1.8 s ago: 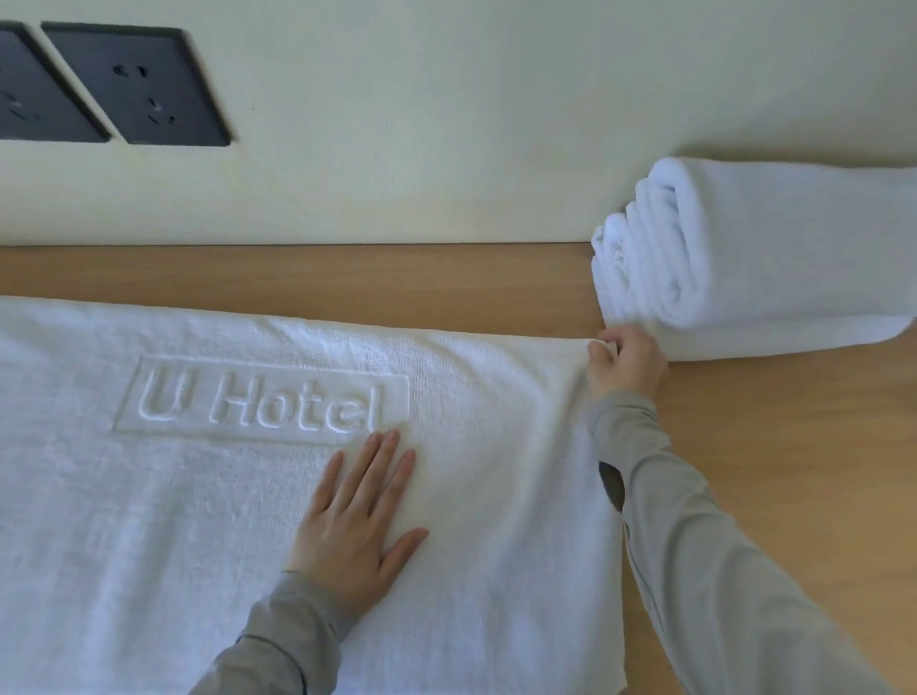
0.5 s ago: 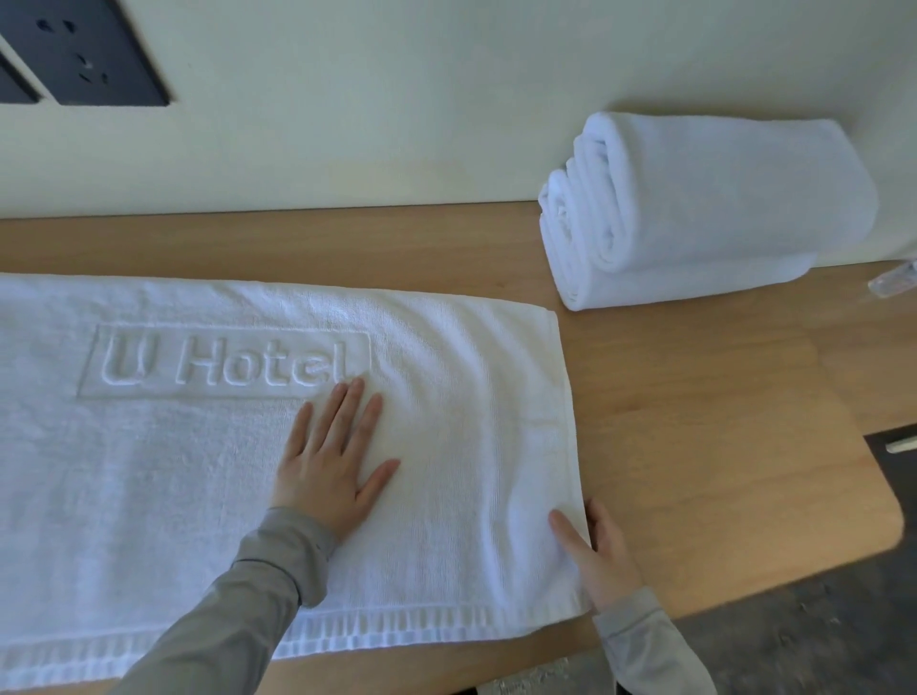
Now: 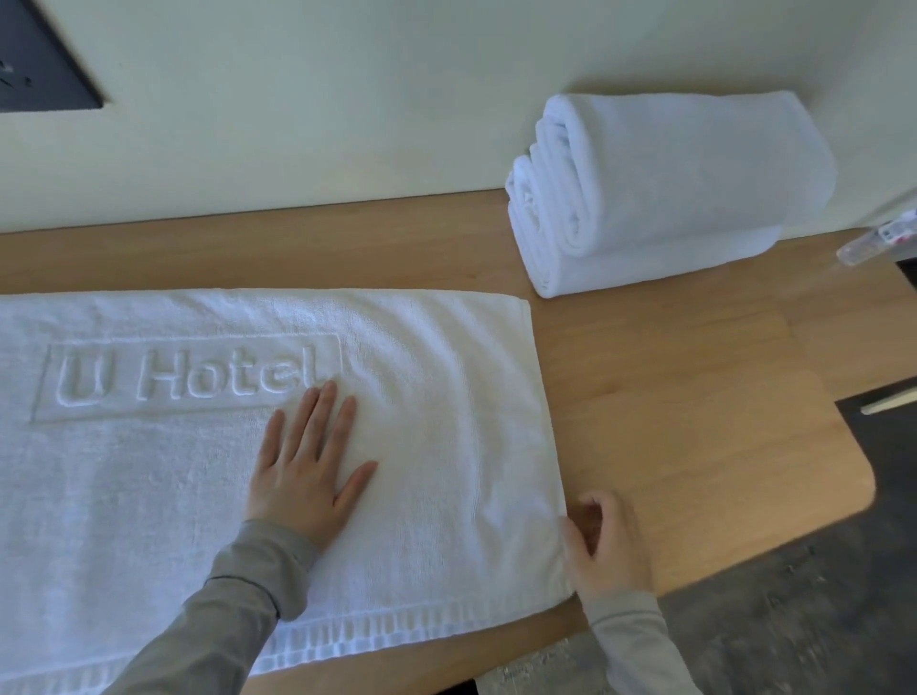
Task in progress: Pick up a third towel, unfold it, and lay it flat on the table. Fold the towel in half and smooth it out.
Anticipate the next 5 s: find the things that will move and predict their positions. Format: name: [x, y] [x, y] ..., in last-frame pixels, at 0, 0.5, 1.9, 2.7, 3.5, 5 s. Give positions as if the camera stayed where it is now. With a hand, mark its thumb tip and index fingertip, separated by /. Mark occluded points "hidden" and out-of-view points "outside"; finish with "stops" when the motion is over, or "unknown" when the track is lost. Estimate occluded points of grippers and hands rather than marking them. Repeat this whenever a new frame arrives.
white U Hotel towel: [215, 480] [203, 471] [203, 471] [235, 476] [184, 479] [39, 475]
left hand: [369, 454]/[345, 400] [372, 458]/[346, 399] [361, 469]/[328, 405] [407, 562]/[357, 661] [427, 598]/[411, 607] outside
right hand: [567, 515]/[576, 507] [516, 476]/[543, 436] [479, 483]/[489, 437] [472, 305]/[476, 284] [448, 245]/[446, 243] outside

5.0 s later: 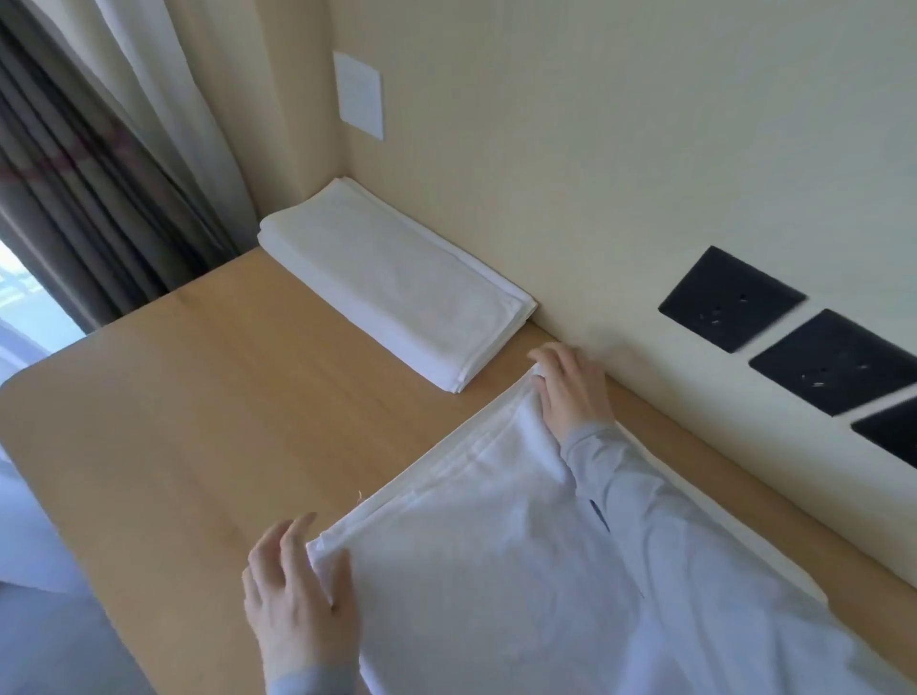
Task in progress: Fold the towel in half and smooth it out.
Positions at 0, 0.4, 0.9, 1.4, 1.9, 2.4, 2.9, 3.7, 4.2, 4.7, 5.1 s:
white U Hotel towel: [523, 566] [541, 569] [538, 567] [528, 579] [528, 579] [538, 580] [538, 580] [538, 580] [538, 580] [559, 588] [544, 583]
left hand: [351, 547]/[322, 517] [413, 510]/[376, 524] [376, 508]/[364, 536] [374, 501]/[361, 521] [375, 501]/[348, 523] [448, 554]/[417, 510] [449, 559]/[414, 502] outside/[563, 678] [431, 584]/[368, 535] [486, 459]/[435, 441] [417, 557]/[329, 532]
right hand: [545, 380]/[534, 361] [518, 415]/[514, 401] [512, 397]/[522, 401] [503, 389]/[517, 393] [494, 396]/[526, 378] [478, 497]/[464, 454] [505, 636]/[487, 558] [738, 596]/[727, 529] [740, 541]/[771, 499] [724, 649]/[750, 657] [649, 478]/[672, 463]

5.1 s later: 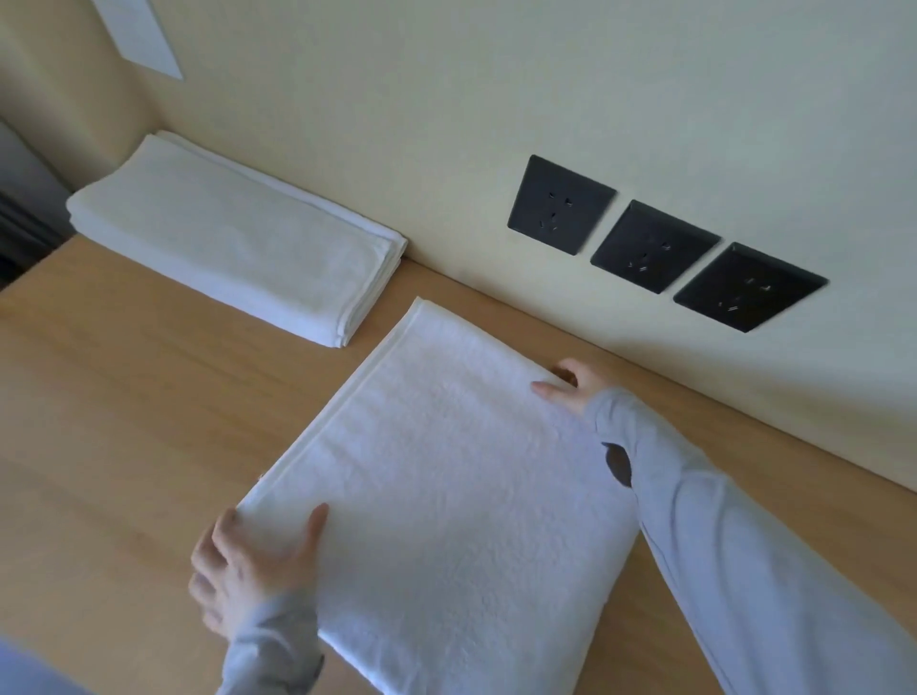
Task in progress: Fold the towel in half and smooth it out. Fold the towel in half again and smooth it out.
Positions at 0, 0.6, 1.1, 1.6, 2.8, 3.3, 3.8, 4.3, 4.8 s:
white U Hotel towel: [451, 494] [495, 511] [602, 551] [600, 554] [600, 554] [597, 553] [664, 644] [598, 527] [585, 521]
left hand: [324, 508]/[233, 510] [397, 426]/[353, 420] [551, 436]/[527, 381] [553, 494]/[520, 422] [522, 608]/[507, 537] [404, 677]/[477, 571] [507, 655]/[521, 581] [495, 388]/[472, 443] [492, 384]/[467, 399]
right hand: [529, 381]/[551, 363] [616, 449]/[651, 467] [745, 585]/[776, 581] [718, 545]/[751, 515] outside/[673, 659] outside outside [770, 484]/[763, 497] [750, 480]/[766, 504]

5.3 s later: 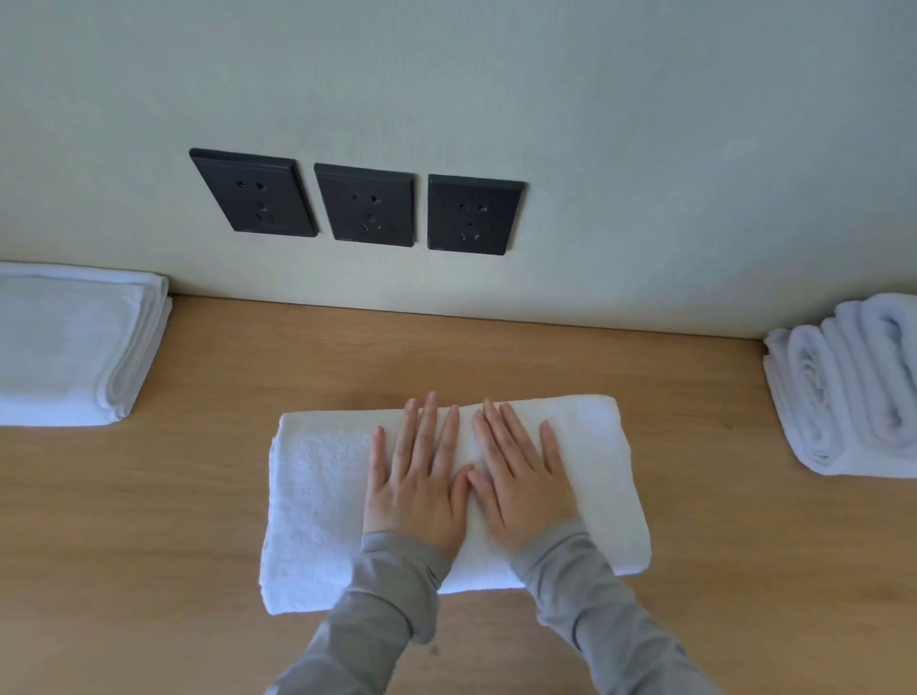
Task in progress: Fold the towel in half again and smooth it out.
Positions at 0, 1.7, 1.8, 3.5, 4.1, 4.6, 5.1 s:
white U Hotel towel: [456, 494] [456, 494] [456, 494] hidden outside outside outside
left hand: [461, 463]/[444, 409] [401, 602]/[314, 520] [376, 610]/[283, 606] unknown
right hand: [472, 469]/[478, 424] [563, 573]/[616, 489] [617, 569]/[658, 553] unknown

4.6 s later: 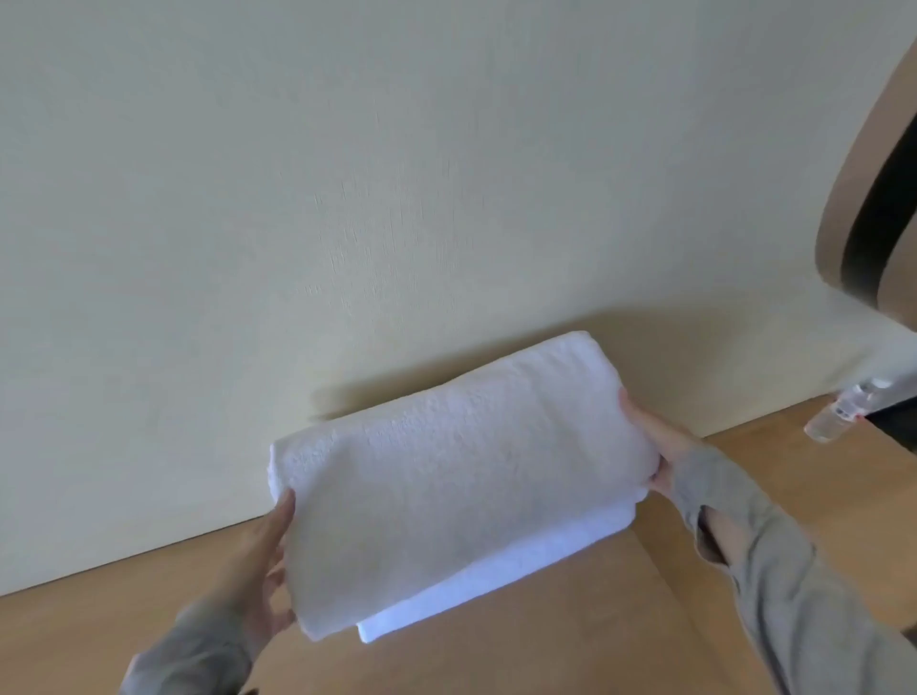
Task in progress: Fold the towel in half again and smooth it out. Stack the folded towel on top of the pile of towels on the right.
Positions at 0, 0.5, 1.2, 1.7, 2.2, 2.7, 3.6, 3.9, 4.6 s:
white U Hotel towel: [458, 480] [466, 453] [479, 453] [472, 446] stops
left hand: [290, 492]/[314, 500] [321, 425]/[313, 463] [349, 429]/[320, 460] [487, 478]/[468, 410] [417, 470]/[395, 406] [414, 465]/[396, 405] outside unknown
right hand: [609, 389]/[605, 419] [587, 360]/[614, 383] [597, 373]/[604, 395] [529, 412]/[526, 385] [558, 411]/[557, 367] [561, 408]/[558, 364] outside unknown

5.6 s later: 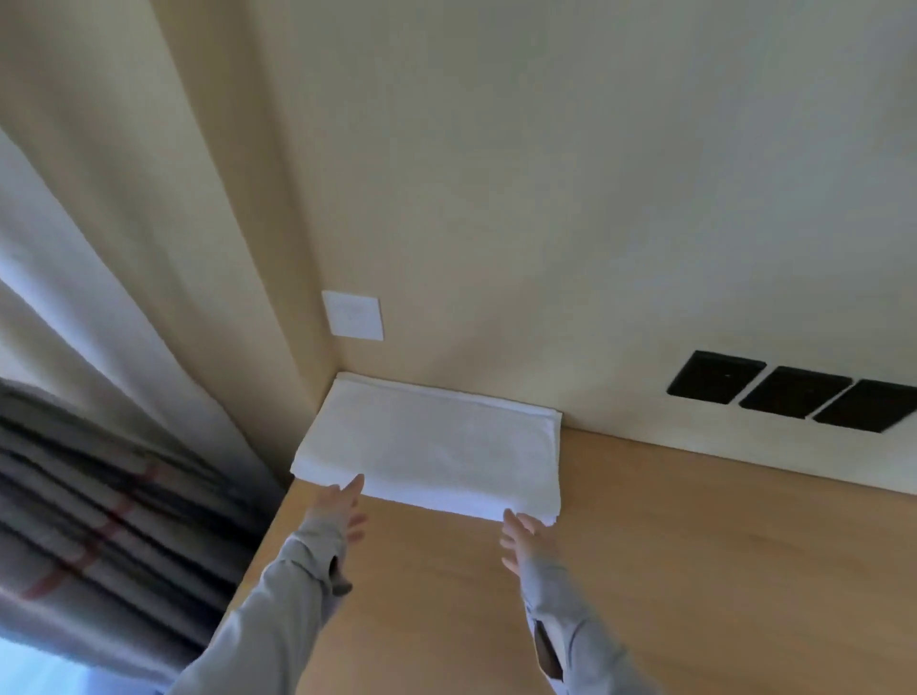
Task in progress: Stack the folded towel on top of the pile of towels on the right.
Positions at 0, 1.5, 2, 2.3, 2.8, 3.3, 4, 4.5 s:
folded white towels: [433, 447] [441, 429] [613, 396] outside hidden hidden hidden hidden
left hand: [364, 477]/[354, 487] [352, 395]/[353, 403] [497, 322]/[497, 335] [830, 382]/[819, 395] unknown
right hand: [500, 516]/[509, 519] [530, 417]/[532, 431] [819, 440]/[799, 438] outside unknown

